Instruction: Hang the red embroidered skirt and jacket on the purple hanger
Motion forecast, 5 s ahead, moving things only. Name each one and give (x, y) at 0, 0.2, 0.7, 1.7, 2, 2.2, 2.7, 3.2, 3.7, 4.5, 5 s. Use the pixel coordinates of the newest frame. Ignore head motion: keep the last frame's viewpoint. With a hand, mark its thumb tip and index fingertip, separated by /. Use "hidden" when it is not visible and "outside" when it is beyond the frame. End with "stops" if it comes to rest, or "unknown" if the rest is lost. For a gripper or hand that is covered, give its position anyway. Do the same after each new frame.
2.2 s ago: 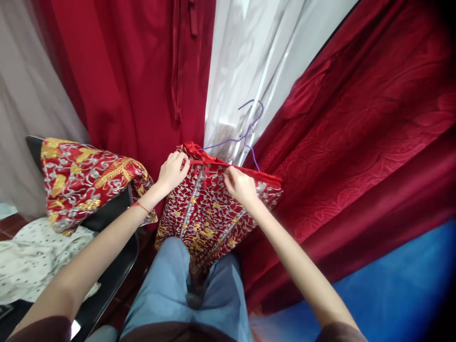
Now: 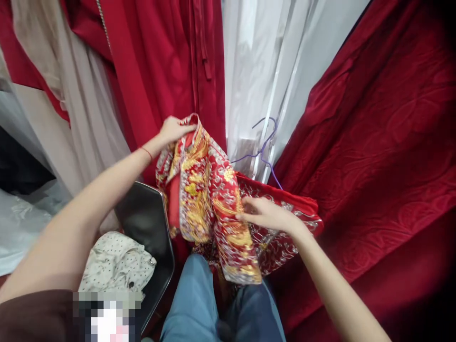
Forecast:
red and gold embroidered jacket: (207, 195) (185, 158) (194, 202) (192, 192) (191, 194) (187, 197) (189, 195) (191, 201) (191, 192) (203, 213) (203, 206)
red silver-embroidered skirt: (278, 233) (249, 231) (261, 220) (265, 227) stops
left hand: (194, 127)/(183, 133) (190, 96)/(175, 109) (203, 152)/(195, 157) (211, 158)/(210, 156) (204, 161)/(207, 163) (209, 159)/(213, 162) (204, 159)/(208, 155) (195, 176)/(192, 179) (206, 157)/(195, 163) (222, 168)/(224, 170) (243, 160)/(244, 163)
right hand: (245, 187)/(248, 185) (222, 167)/(222, 165) (214, 168)/(221, 164) (222, 157)/(227, 158) (222, 144)/(229, 147) (211, 159)/(224, 163) (227, 152)/(232, 150) (230, 165)/(230, 165) (237, 157)/(236, 157) (254, 162)/(249, 160) (256, 183)/(260, 187)

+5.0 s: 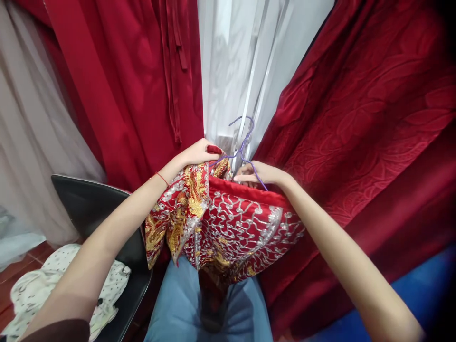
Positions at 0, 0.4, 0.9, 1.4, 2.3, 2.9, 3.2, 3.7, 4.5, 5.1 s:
red and gold embroidered jacket: (182, 207) (186, 206) (188, 206) (190, 200) (195, 213) (197, 215) (193, 215) (196, 214) (203, 191) (209, 196)
red silver-embroidered skirt: (246, 226) (246, 226) (246, 226) (246, 226) (246, 226) (246, 226) (246, 226) (246, 226) (242, 231) (241, 236)
left hand: (222, 158)/(223, 160) (231, 160)/(229, 163) (231, 160)/(225, 165) (228, 152)/(226, 155) (265, 163)/(262, 159) (262, 156)/(263, 151) (275, 163)/(269, 159) (280, 152)/(276, 145) (257, 189)/(260, 179) (245, 193)/(240, 195)
right hand: (234, 181)/(237, 184) (232, 171)/(240, 174) (233, 169)/(241, 174) (235, 177)/(234, 180) (261, 166)/(265, 166) (253, 171)/(253, 178) (274, 156)/(281, 165) (280, 166)/(288, 174) (312, 204)/(306, 197) (302, 260)/(296, 264)

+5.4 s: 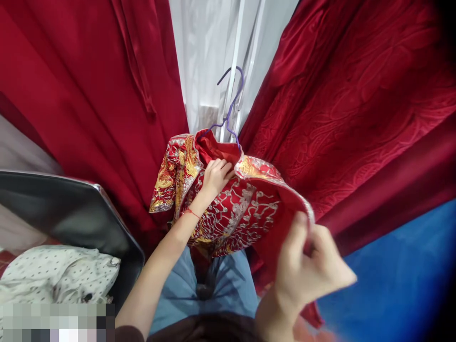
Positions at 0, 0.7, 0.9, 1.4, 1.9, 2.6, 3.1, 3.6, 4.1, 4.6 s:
red and gold embroidered jacket: (196, 181) (205, 188) (193, 191) (192, 197) (202, 191) (210, 193) (206, 192) (206, 189) (207, 186) (211, 187)
red silver-embroidered skirt: (234, 214) (221, 209) stops
left hand: (232, 168)/(229, 172) (209, 139)/(201, 142) (206, 134)/(195, 146) (204, 130)/(192, 145) (206, 133)/(197, 146) (206, 135)/(195, 147) (204, 134)/(197, 148) (189, 164)/(186, 162) (225, 233)/(223, 231) (222, 247)/(220, 237)
right hand: (290, 213)/(285, 234) (255, 200)/(272, 192) (294, 180)/(287, 181) (257, 183)/(252, 180) (234, 195)/(239, 194) (191, 235)/(186, 240) (187, 224)/(186, 224) (245, 199)/(247, 205) (259, 176)/(270, 178) (264, 190)/(275, 183)

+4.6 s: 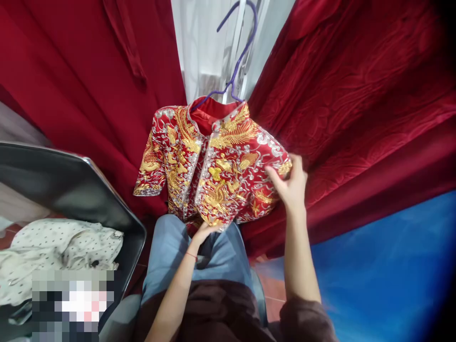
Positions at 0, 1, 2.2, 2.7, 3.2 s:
red and gold embroidered jacket: (211, 166) hidden (217, 168) (215, 168) (223, 166)
right hand: (267, 168)/(280, 162) (261, 176)/(278, 168) (194, 211)/(197, 211) (192, 230)/(192, 235) (195, 234)/(198, 241)

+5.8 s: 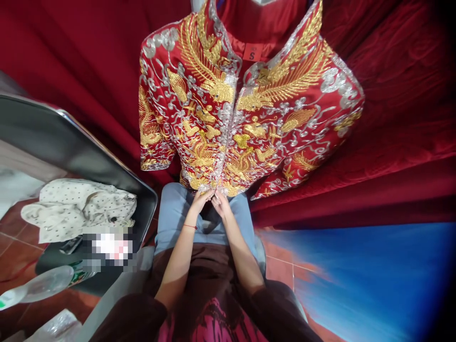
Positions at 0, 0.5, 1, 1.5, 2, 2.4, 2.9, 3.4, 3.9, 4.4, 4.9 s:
left hand: (214, 191)/(212, 185) (214, 186)/(212, 182) (213, 186)/(211, 182) (211, 184)/(211, 180) (212, 186)/(210, 181) (215, 185)/(213, 183) (215, 190)/(214, 185) (214, 193)/(213, 188) (217, 191)/(216, 189) (213, 193)/(206, 192) (218, 182)/(217, 175)
right hand: (214, 188)/(221, 198) (215, 190)/(222, 200) (213, 189)/(218, 197) (213, 190)/(217, 196) (215, 188)/(219, 196) (216, 183)/(219, 194) (216, 189)/(218, 195) (213, 191)/(217, 195) (219, 186)/(219, 190) (219, 179)/(218, 181) (214, 167)/(214, 173)

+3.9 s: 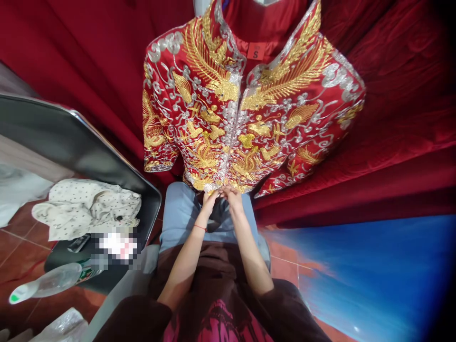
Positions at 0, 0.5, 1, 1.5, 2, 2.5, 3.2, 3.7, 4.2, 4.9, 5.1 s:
red and gold embroidered jacket: (242, 109) (241, 109) (238, 114) (236, 123) (237, 128) (230, 132) (229, 131) (229, 133) (231, 135) (239, 129) (238, 127)
left hand: (220, 189)/(219, 187) (216, 191)/(209, 190) (222, 179)/(220, 173) (221, 181)/(222, 178) (231, 179)/(230, 176) (189, 81)/(185, 77) (180, 15)/(175, 58) (180, 28)/(163, 69) (174, 30)/(164, 74) (182, 39)/(173, 80) (183, 41)/(175, 79)
right hand: (222, 184)/(222, 188) (223, 176)/(221, 178) (218, 164)/(218, 170) (234, 108)/(230, 118) (259, 67)/(246, 89) (235, 83)/(233, 107) (291, 60)/(318, 61) (303, 44)/(323, 75) (304, 47)/(324, 78) (218, 136)/(234, 121) (218, 132)/(232, 117)

